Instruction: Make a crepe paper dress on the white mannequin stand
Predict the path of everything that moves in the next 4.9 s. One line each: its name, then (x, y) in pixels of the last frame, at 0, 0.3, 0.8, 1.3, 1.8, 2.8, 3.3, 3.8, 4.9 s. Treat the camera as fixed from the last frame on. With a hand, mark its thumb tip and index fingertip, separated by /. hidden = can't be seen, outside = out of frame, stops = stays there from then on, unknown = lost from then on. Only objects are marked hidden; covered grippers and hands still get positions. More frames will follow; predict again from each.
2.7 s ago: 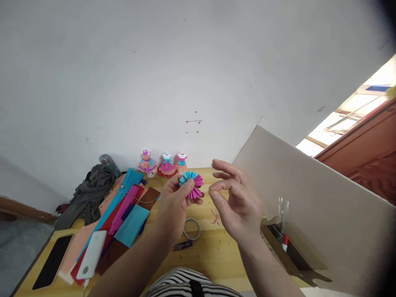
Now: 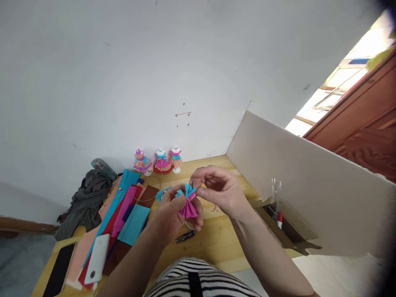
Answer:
blue and pink pleated paper rosette: (187, 201) (186, 207) (183, 211) (187, 213) (190, 199) (192, 214) (194, 215) (194, 213) (190, 203)
left hand: (186, 194)/(196, 196) (188, 194)/(194, 202) (195, 212)/(192, 210) (197, 213)/(194, 212) (194, 197)/(191, 193) (201, 214)/(196, 213) (201, 216)/(194, 215) (198, 208)/(195, 213) (198, 201)/(193, 206)
right hand: (196, 191)/(195, 178) (191, 197)/(187, 188) (189, 206)/(182, 194) (200, 194)/(191, 187) (200, 210)/(194, 206) (199, 209)/(193, 210) (197, 204)/(194, 208) (198, 201)/(197, 204) (205, 207)/(200, 214)

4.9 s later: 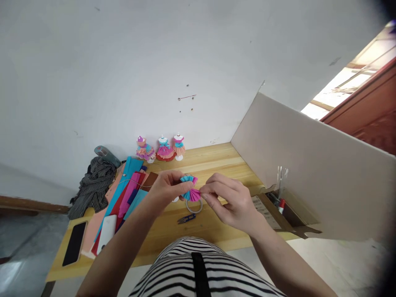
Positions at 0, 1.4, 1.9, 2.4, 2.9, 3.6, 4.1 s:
blue and pink pleated paper rosette: (191, 188) (197, 191) (194, 184) (195, 185) (195, 182) (194, 187) (185, 174)
left hand: (199, 186)/(193, 190) (200, 195)/(200, 195) (201, 185)/(201, 184) (203, 185)/(202, 185) (203, 185)/(202, 184) (191, 181)/(192, 180) (186, 175)/(184, 174)
right hand: (206, 192)/(200, 198) (208, 187)/(208, 196) (207, 186)/(205, 190) (206, 187)/(203, 189) (203, 181)/(205, 191) (199, 181)/(203, 190) (188, 181)/(187, 174)

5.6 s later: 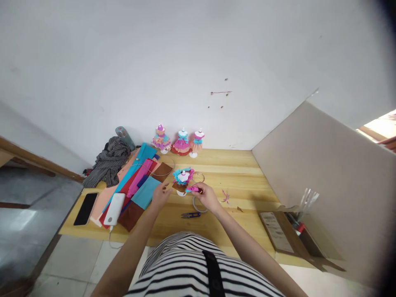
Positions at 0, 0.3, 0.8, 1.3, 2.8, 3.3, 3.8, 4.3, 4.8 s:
blue and pink pleated paper rosette: (192, 190) (189, 186) (188, 188) (189, 194) (181, 195) (182, 197) (184, 189) (164, 196) (172, 202)
left hand: (173, 188)/(171, 184) (180, 191)/(177, 174) (184, 189)/(182, 173) (179, 194)/(179, 194) (183, 191)/(182, 195) (185, 194)/(184, 195) (184, 191)/(183, 188) (164, 190)/(161, 191) (172, 199)/(171, 196)
right hand: (190, 190)/(193, 192) (184, 184)/(184, 184) (184, 187)/(187, 188) (185, 194)/(184, 195) (182, 194)/(185, 195) (182, 196)/(185, 197) (185, 190)/(186, 193) (197, 199)/(198, 201) (189, 212)/(189, 209)

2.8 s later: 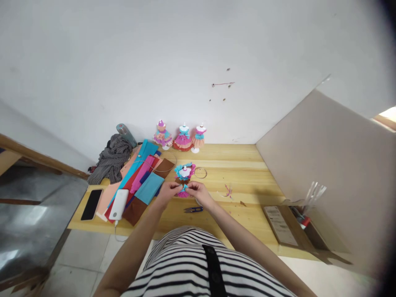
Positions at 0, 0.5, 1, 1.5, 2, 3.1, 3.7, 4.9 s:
blue and pink pleated paper rosette: (183, 191) (184, 193) (185, 184) (165, 191) (173, 198) (198, 190) (189, 205) (219, 153)
roll of white tape: (200, 201) (200, 201) (200, 201) (200, 201) (200, 201) (200, 201) (208, 193) hidden
dark blue thread snips: (194, 210) (194, 210) (194, 210) (194, 210) (192, 209) (200, 211) (207, 199) (294, 178)
left hand: (185, 186)/(184, 190) (187, 189)/(186, 190) (185, 186)/(185, 184) (165, 186)/(163, 187) (173, 194)/(172, 191) (193, 193)/(190, 192) (192, 209)/(191, 204) (234, 147)/(236, 142)
right hand: (184, 189)/(187, 190) (184, 191)/(187, 192) (187, 185)/(188, 188) (199, 194)/(200, 196) (191, 207)/(192, 204) (195, 209)/(196, 210) (203, 199)/(204, 197) (248, 168)/(242, 160)

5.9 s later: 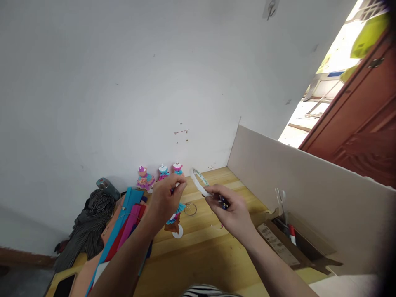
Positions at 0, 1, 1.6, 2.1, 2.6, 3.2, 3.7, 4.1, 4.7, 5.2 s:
blue and pink pleated paper rosette: (176, 213) (179, 214) (177, 210) (171, 210) (163, 207) (158, 207) (160, 206) (162, 205) (172, 233) (174, 229)
roll of white tape: (200, 181) (192, 176) (195, 183) (193, 185) (194, 186) (167, 201) (162, 201) (163, 203) (167, 199) (164, 201)
dark blue thread snips: (222, 200) (232, 190) (235, 194) (235, 193) (221, 191) (212, 197) (201, 196) (203, 208) (197, 212) (197, 211)
left hand: (184, 183)/(188, 184) (186, 185)/(186, 178) (188, 187)/(186, 182) (186, 190)/(182, 187) (178, 189)/(177, 186) (168, 188)/(172, 187) unknown
right hand: (208, 196)/(202, 194) (213, 195)/(209, 191) (219, 202)/(214, 201) (212, 198)/(213, 194) (201, 195)/(201, 192) (196, 202)/(194, 201) (188, 201)/(187, 204) (187, 208)/(180, 202) (186, 208)/(178, 200) (182, 210)/(178, 204)

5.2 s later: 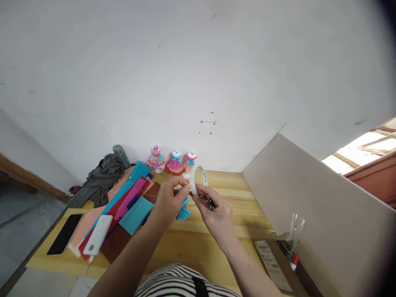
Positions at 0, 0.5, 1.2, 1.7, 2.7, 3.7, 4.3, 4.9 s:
blue and pink pleated paper rosette: (183, 210) (180, 215) (180, 221) (182, 224) (185, 223) (190, 223) (160, 226) (161, 233)
roll of white tape: (199, 181) (189, 181) (194, 180) (197, 183) (198, 183) (200, 199) (184, 233) (185, 230)
dark blue thread snips: (210, 203) (202, 203) (212, 209) (206, 205) (204, 200) (209, 222) (189, 242) (183, 244)
left hand: (192, 186)/(188, 192) (190, 186)/(184, 194) (192, 192)/(189, 197) (194, 196)/(191, 201) (196, 196)/(195, 202) (205, 206)/(201, 210) (173, 201)/(174, 208) (173, 204)/(174, 209)
right hand: (194, 196)/(192, 189) (188, 195)/(195, 205) (205, 205)/(197, 203) (207, 200)/(200, 210) (205, 198)/(200, 207) (198, 220)/(199, 217) (185, 240)/(182, 240) (182, 239)/(179, 240)

